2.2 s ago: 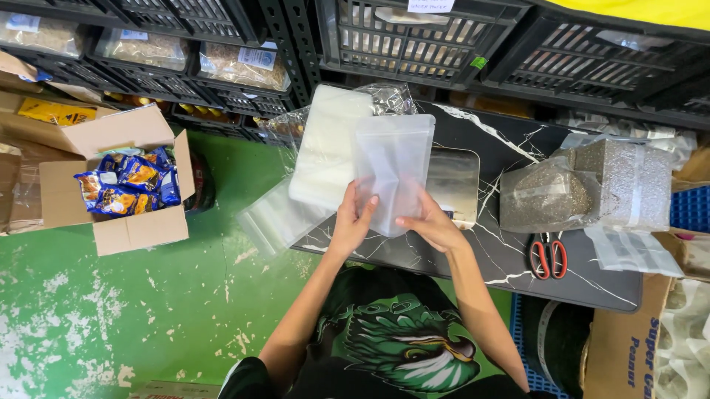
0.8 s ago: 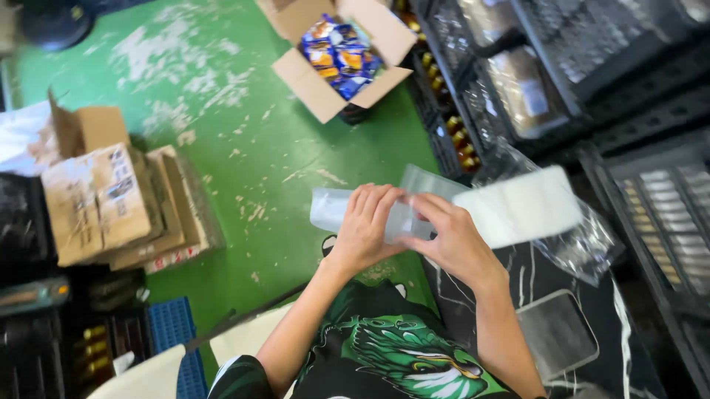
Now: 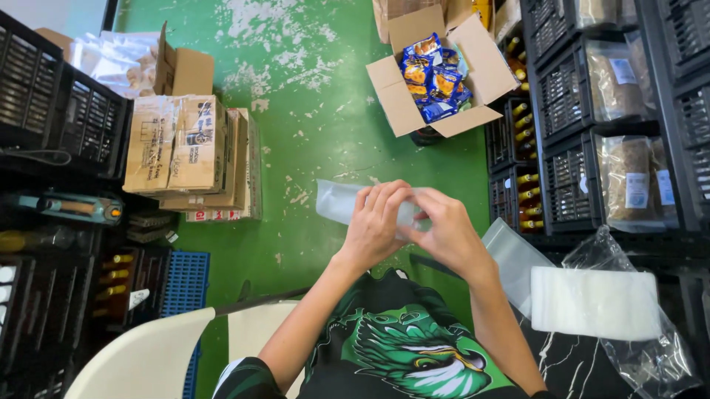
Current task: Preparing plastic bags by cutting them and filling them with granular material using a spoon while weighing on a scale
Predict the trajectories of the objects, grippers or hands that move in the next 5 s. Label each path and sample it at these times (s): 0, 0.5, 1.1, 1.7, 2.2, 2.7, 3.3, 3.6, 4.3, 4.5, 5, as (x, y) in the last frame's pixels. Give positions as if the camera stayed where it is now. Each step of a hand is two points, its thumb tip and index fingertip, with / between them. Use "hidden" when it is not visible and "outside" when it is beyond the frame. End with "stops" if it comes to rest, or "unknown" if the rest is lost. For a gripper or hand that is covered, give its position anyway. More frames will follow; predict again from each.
left hand: (412, 221)/(410, 188) (405, 231)/(406, 190) (404, 225)/(403, 194) (404, 218)/(407, 198) (406, 225)/(406, 197) (410, 220)/(408, 194) (412, 214)/(404, 181) (423, 229)/(403, 181) (406, 218)/(395, 183) (406, 215)/(397, 182) (408, 215)/(400, 179)
right hand: (396, 227)/(399, 203) (389, 232)/(388, 216) (389, 225)/(393, 210) (385, 223)/(395, 205) (392, 230)/(393, 215) (387, 231)/(399, 225) (387, 219)/(394, 200) (389, 222)/(397, 197) (382, 219)/(391, 206) (382, 216)/(391, 205) (382, 213)/(394, 203)

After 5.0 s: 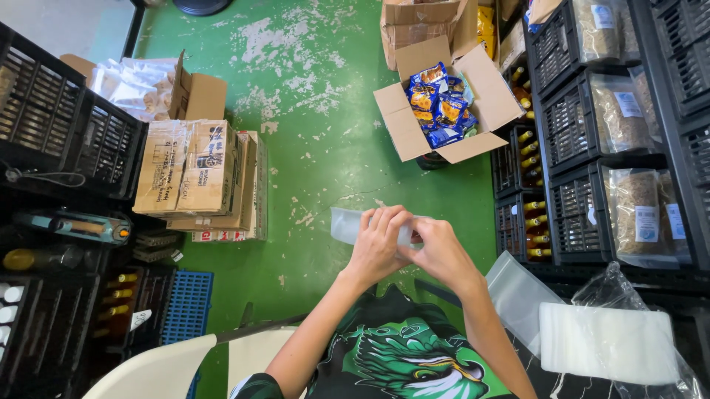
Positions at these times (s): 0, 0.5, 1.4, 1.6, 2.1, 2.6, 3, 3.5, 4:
translucent stand-up plastic pouch: (375, 228) (385, 231) outside outside outside outside outside outside outside
left hand: (416, 248)/(409, 213) (420, 255)/(424, 216) outside outside outside outside outside outside outside
right hand: (391, 248)/(402, 237) (400, 251)/(411, 237) outside outside outside outside outside outside outside

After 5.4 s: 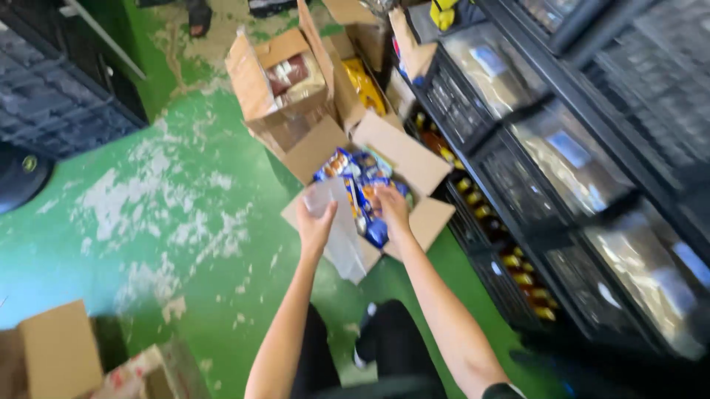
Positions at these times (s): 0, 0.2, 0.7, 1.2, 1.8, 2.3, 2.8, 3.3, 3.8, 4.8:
translucent stand-up plastic pouch: (337, 227) (336, 210) (335, 202) (431, 324) outside outside outside outside outside outside
metal spoon: hidden hidden hidden (513, 335) outside hidden outside outside outside outside
left hand: (336, 202)/(314, 189) (339, 189)/(323, 181) (337, 185)/(326, 178) (443, 312)/(458, 242) outside outside outside outside outside outside
right hand: (376, 190)/(376, 190) (375, 191)/(377, 189) (381, 193)/(369, 200) (489, 378)/(503, 362) outside unknown

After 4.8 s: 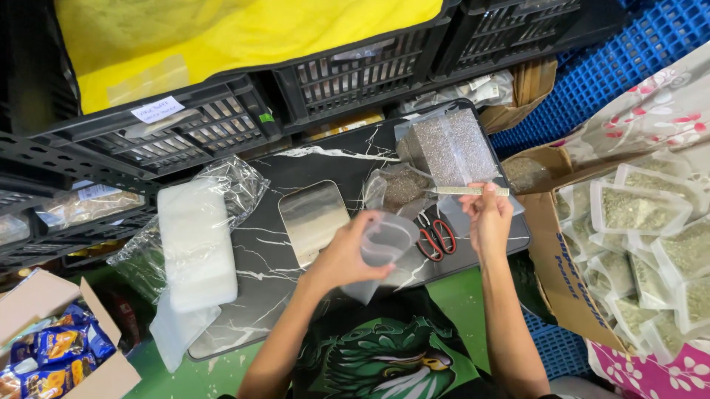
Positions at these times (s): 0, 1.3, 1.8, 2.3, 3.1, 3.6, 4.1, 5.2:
translucent stand-up plastic pouch: (377, 253) (354, 199) (347, 204) (348, 203) (350, 203) (351, 202) (353, 201) (321, 207)
metal spoon: (449, 191) (428, 174) (459, 176) (456, 178) (421, 177) (438, 177) (454, 177) (369, 184)
left hand: (390, 275)/(381, 222) (374, 234)/(367, 161) (365, 233)/(354, 168) (365, 235)/(357, 165) (367, 232)/(358, 164) (366, 232)/(354, 163) (366, 232)/(358, 163) (341, 227)/(302, 171)
right hand: (490, 184)/(470, 183) (455, 153)/(430, 167) (493, 163)/(471, 172) (504, 163)/(481, 166) (455, 160)/(431, 168) (469, 160)/(450, 170) (502, 159)/(478, 163) (404, 173)/(381, 178)

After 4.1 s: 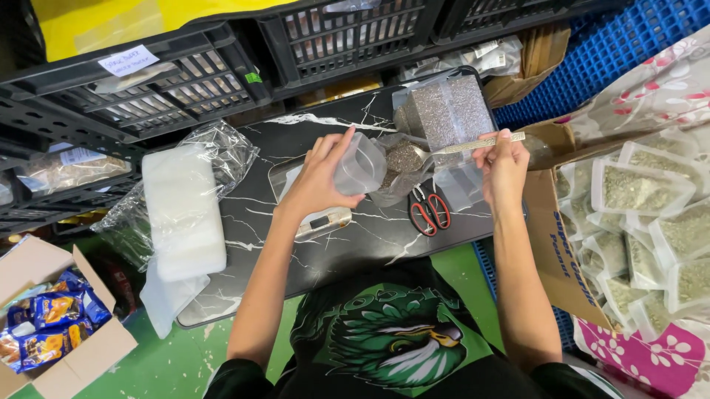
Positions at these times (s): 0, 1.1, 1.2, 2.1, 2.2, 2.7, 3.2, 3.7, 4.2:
translucent stand-up plastic pouch: (347, 171) (313, 175) (312, 176) (317, 169) (318, 170) (341, 174) (349, 174) stops
metal spoon: (455, 149) (363, 150) (364, 145) (437, 158) (433, 163) (455, 153) (460, 150) (464, 140) (468, 136)
left hand: (360, 204)/(354, 130) (334, 198)/(294, 136) (331, 201)/(286, 139) (348, 196)/(286, 132) (345, 193)/(295, 131) (352, 203)/(336, 131) (358, 202)/(345, 130) (363, 204)/(355, 131) (365, 201)/(353, 129)
right hand: (506, 129)/(481, 134) (401, 139)/(377, 145) (408, 131)/(382, 138) (472, 146)/(451, 148) (471, 154)/(450, 153) (505, 141)/(481, 143) (514, 134)/(488, 136) (522, 116)/(492, 122) (521, 123)/(486, 146)

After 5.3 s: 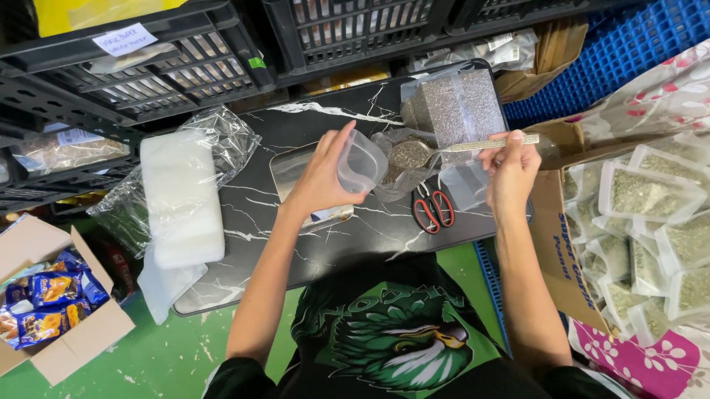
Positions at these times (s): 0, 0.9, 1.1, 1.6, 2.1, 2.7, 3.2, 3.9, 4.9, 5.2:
translucent stand-up plastic pouch: (353, 167) (360, 166) (358, 166) (356, 165) (355, 167) (359, 167) (337, 165) (322, 178) (320, 170) (320, 170)
metal spoon: (464, 146) (431, 142) (424, 147) (443, 149) (461, 144) (464, 135) (486, 133) (447, 163) (441, 156) (441, 156)
left hand: (362, 200)/(354, 125) (369, 200)/(362, 125) (366, 199)/(357, 124) (365, 200)/(355, 122) (364, 201)/(353, 123) (368, 200)/(359, 123) (351, 191)/(328, 119) (346, 221)/(298, 134) (402, 165)/(382, 165) (364, 165)/(359, 160)
right hand: (517, 132)/(492, 133) (478, 122)/(450, 132) (465, 138)/(442, 143) (476, 136)/(452, 142) (512, 129)/(486, 132) (526, 111)/(496, 117) (553, 127)/(513, 128) (479, 157)/(485, 149) (399, 118)/(401, 119) (396, 115)/(391, 111)

